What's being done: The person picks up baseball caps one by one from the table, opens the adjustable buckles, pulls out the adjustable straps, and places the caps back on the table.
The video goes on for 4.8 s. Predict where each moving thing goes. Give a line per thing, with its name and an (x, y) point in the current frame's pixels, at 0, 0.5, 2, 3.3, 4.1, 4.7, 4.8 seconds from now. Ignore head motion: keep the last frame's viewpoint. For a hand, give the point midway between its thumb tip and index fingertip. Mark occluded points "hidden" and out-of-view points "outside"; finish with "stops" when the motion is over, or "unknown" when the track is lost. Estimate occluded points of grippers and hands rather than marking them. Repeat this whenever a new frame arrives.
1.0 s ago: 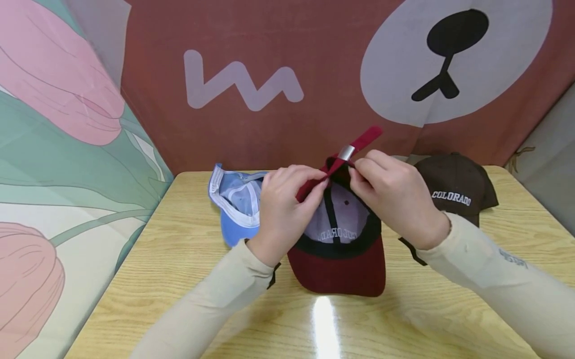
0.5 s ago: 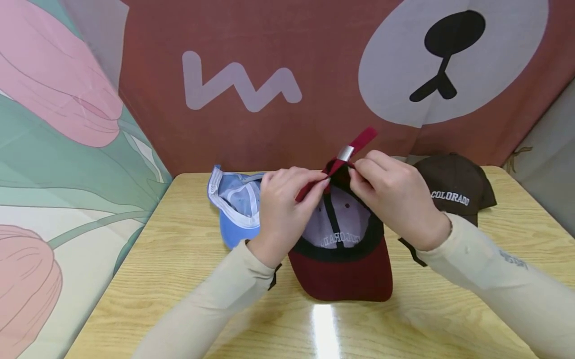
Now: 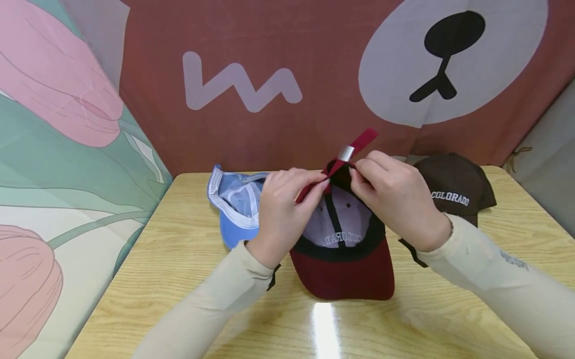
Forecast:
dark red baseball cap: (341, 234) (340, 234) (345, 228) (346, 226) (347, 226) (351, 220) (351, 220)
right hand: (359, 175) (358, 175) (363, 169) (365, 169) (366, 169) (371, 164) (371, 163)

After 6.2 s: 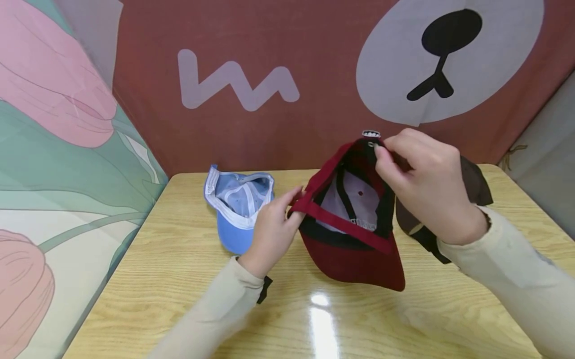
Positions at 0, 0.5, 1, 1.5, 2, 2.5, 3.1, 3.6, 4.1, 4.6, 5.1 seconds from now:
dark red baseball cap: (352, 215) (353, 215) (345, 221) (336, 222) (330, 218) (326, 213) (326, 209) (330, 210) (334, 212) (344, 202) (344, 200)
left hand: (306, 195) (304, 208) (301, 218) (293, 212) (286, 212) (281, 210) (280, 211) (281, 211) (287, 212) (281, 215) (277, 219)
right hand: (383, 153) (389, 158) (386, 164) (381, 185) (374, 209) (387, 212) (390, 225) (384, 248) (382, 249) (381, 240) (378, 233)

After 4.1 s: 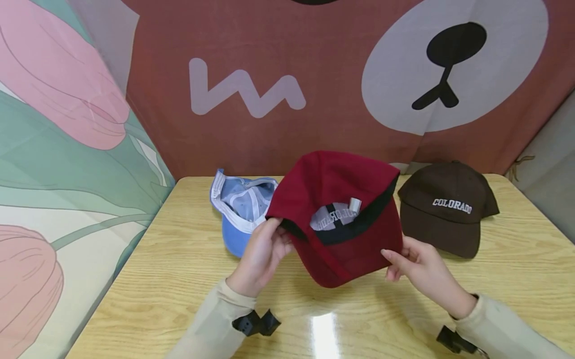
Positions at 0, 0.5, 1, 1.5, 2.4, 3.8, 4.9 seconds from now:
dark red baseball cap: (338, 216) (348, 207) stops
brown Colorado baseball cap: (446, 206) (446, 206) (446, 206) (446, 206) (446, 206) (447, 205) (455, 197)
left hand: (292, 216) (285, 219) (281, 223) (280, 226) (279, 229) stops
right hand: (386, 255) (385, 246) (382, 240) (376, 236) (381, 232) (450, 236) (500, 217)

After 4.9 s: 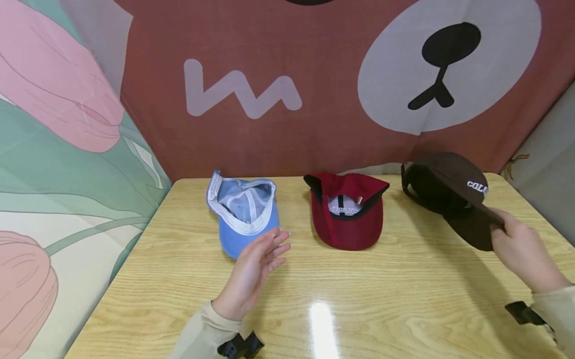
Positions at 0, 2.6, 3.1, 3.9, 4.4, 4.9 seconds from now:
brown Colorado baseball cap: (453, 196) hidden (349, 201) (337, 203) (344, 202) (361, 196)
left hand: (278, 234) (313, 232) (325, 235) (314, 235) (321, 236) (320, 233)

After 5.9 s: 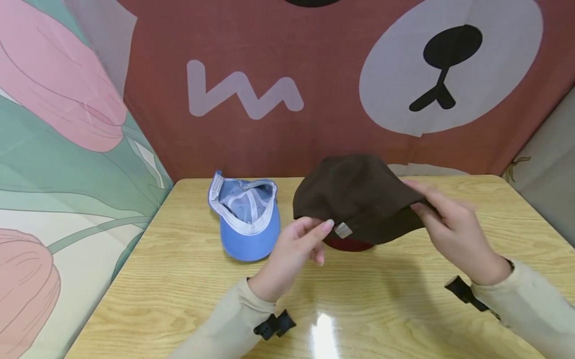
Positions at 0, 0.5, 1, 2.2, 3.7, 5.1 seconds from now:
brown Colorado baseball cap: (359, 198) (361, 211) (352, 208) (359, 202) (362, 221) (341, 222)
left hand: (334, 230) (321, 216) (332, 207) (340, 232) (350, 239) (330, 212)
right hand: (410, 194) (402, 194) (401, 204) (378, 185) (365, 206) (358, 195)

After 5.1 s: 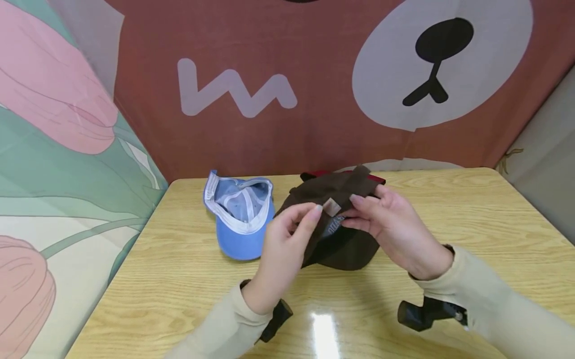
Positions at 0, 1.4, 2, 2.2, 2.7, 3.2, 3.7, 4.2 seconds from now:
brown Colorado baseball cap: (336, 219) (334, 232) (341, 232) (341, 232) (343, 233) stops
left hand: (324, 211) (318, 196) (331, 201) (331, 202) (334, 203) (332, 208) (332, 211) (332, 213)
right hand: (352, 192) (336, 198) (344, 187) (346, 189) (350, 187) (353, 180) (357, 176) (359, 176)

